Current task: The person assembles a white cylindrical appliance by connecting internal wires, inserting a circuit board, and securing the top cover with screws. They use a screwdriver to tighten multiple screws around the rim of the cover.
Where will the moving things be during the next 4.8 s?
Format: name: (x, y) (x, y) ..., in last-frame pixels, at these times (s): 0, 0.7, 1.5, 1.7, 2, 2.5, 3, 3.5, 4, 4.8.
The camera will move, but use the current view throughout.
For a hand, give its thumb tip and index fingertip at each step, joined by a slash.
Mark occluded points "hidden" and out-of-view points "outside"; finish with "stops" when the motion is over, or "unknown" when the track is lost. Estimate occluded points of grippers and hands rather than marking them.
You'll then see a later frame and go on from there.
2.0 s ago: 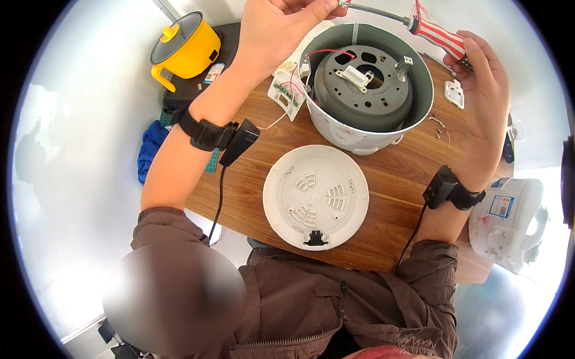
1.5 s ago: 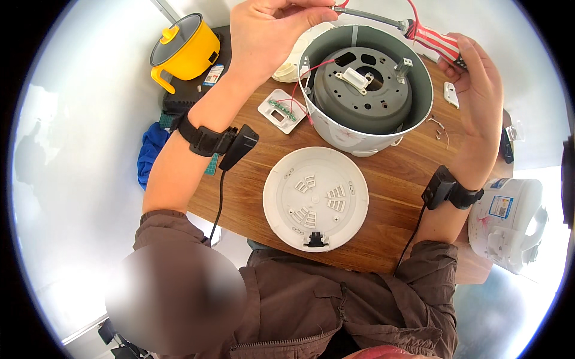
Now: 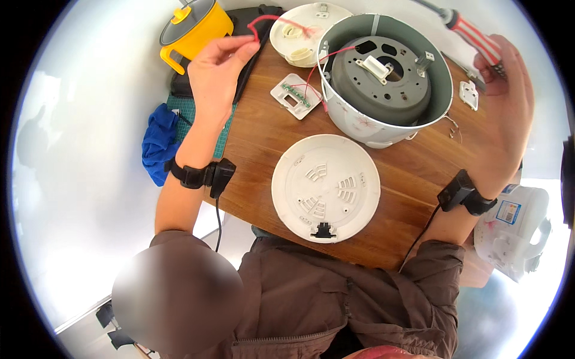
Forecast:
screwdriver with red and white striped handle: (467, 31) (464, 30) (479, 33) (476, 31) (475, 30) (481, 35) (503, 48) (521, 66) (524, 72) (514, 68)
white control panel with green circuit board: (296, 96) (296, 96) (296, 96) (287, 104) (270, 118) (264, 115) stops
red wire with frayed end: (274, 18) (264, 92) (252, 136) (252, 136) (252, 136) (252, 136) (252, 136) (252, 136) (252, 136) hidden
long thin red wire: (331, 55) (331, 55) (328, 56) (306, 57) (290, 71) (264, 66) hidden hidden hidden hidden
left hand: (256, 49)/(252, 42) (246, 114)/(241, 111) (301, 72)/(301, 67) (283, 72)/(282, 70) (268, 80)/(267, 77) (248, 82)/(243, 79) (309, 40)/(309, 30) (362, 67)/(379, 58) (367, 59)/(376, 56) (381, 67)/(385, 55)
right hand: (503, 50)/(487, 38) (504, 50)/(486, 33) (517, 59)/(502, 42) (516, 57)/(500, 40) (502, 51)/(496, 38) (517, 59)/(504, 43) (532, 74)/(522, 58) unknown

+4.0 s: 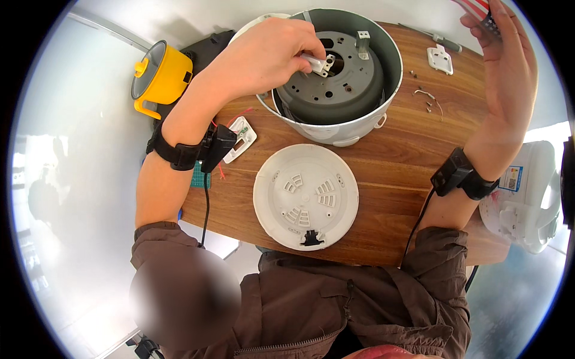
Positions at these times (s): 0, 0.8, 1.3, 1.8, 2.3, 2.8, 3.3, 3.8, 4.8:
screwdriver with red and white striped handle: (473, 7) (468, 11) (417, 55) (416, 102) hidden hidden hidden hidden hidden
white rice cooker body with hinged metal lid: (335, 76) (335, 76) (335, 76) (335, 76) (337, 75) (349, 79) (346, 82) (341, 81) (389, 68)
round metal heating plate with switch lever: (319, 65) (329, 63) (323, 67) (323, 67) (323, 67) (333, 67) (334, 74) (313, 120) (313, 120)
left hand: (307, 61)/(315, 55) (324, 64)/(326, 50) (296, 61)/(300, 41) (246, 64)/(248, 47) (248, 44)/(259, 33) (281, 64)/(266, 39) (276, 77)/(278, 35) (272, 73)/(266, 29) (187, 47)/(206, 18)

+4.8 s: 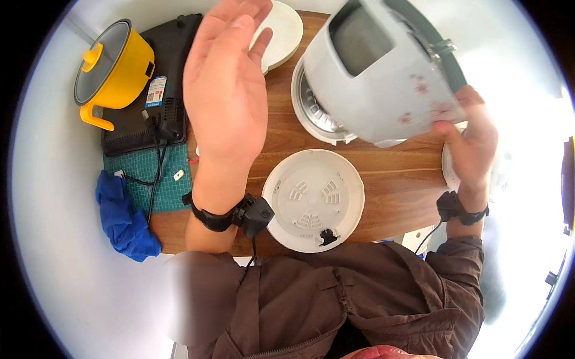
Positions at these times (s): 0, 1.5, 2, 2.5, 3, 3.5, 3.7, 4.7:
white rice cooker body with hinged metal lid: (382, 72) (433, 74) (431, 82) (448, 82) (375, 44) (362, 30) (361, 30) (376, 37)
left hand: (248, 11)/outside (268, 35)/(266, 24) (259, 28)/(263, 10) (248, 9)/outside (216, 10)/outside (320, 54)/outside (330, 80)/(327, 3) (371, 134)/outside
right hand: (428, 126)/(441, 101) (492, 108)/(490, 96) (474, 149)/(473, 124) (498, 143)/(494, 117) (450, 100)/(437, 72) (423, 80)/(412, 56) (425, 77)/(414, 53) (443, 83)/(433, 60)

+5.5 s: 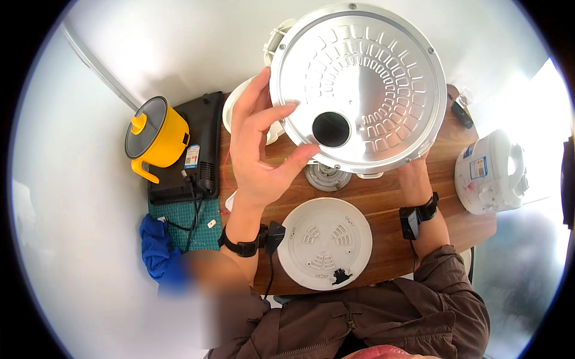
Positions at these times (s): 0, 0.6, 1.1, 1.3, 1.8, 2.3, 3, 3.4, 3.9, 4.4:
white rice cooker body with hinged metal lid: (357, 90) (342, 82) (389, 74) (367, 81) (380, 97) (387, 92) (397, 85) (376, 158) (360, 177) (364, 172)
round white vented base cover: (324, 244) (324, 244) (324, 244) (324, 244) (324, 244) (325, 242) (250, 96) (236, 91) (237, 102) (245, 101)
round metal heating plate with switch lever: (327, 176) (327, 176) (327, 176) (332, 168) (324, 143) (314, 142) stops
cream plastic outer lid: (243, 108) (243, 108) (243, 108) (243, 108) (243, 108) (243, 108) (243, 108) (243, 108) (243, 108) (280, 112)
left hand: (320, 146)/(297, 108) (269, 116)/(236, 76) (329, 189)/(342, 148) (327, 187)/(341, 147) (317, 148)/(327, 124) (306, 200)/(298, 194) (210, 109)/(211, 118) (203, 113)/(207, 119) (210, 118)/(214, 125) (221, 118)/(230, 117)
right hand: (424, 107)/(403, 89) (419, 103)/(402, 83) (437, 98)/(422, 80) (420, 99)/(403, 82) (424, 89)/(406, 73) (434, 92)/(416, 73) (439, 114)/(424, 96) (424, 170)/(409, 160) (409, 178)/(392, 171) (408, 169)/(383, 165)

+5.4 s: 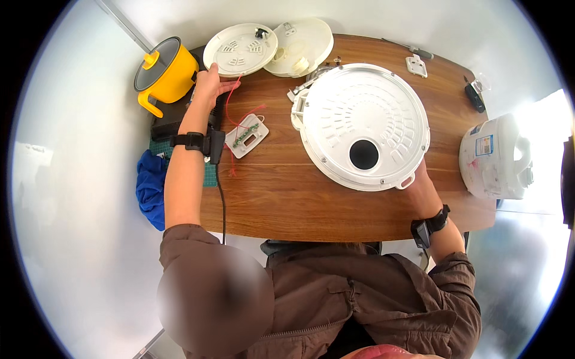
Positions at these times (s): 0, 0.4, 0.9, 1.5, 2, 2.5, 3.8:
screwdriver with red and white striped handle: (401, 97) (401, 97) (401, 97) (403, 85) (409, 76) (484, 98) (454, 93)
white rice cooker body with hinged metal lid: (364, 127) (358, 127) (356, 128) (352, 118) stops
left hand: (217, 64)/(225, 68) (215, 72)/(201, 64) (321, 89)/(320, 61) (313, 74)/(322, 57) (314, 74)/(324, 59) stops
right hand: (408, 129)/(384, 123) (401, 130)/(380, 123) (395, 124)/(391, 126) (400, 114)/(407, 98) (421, 86)/(424, 85) (545, 107)/(534, 67) (523, 67)/(493, 16)

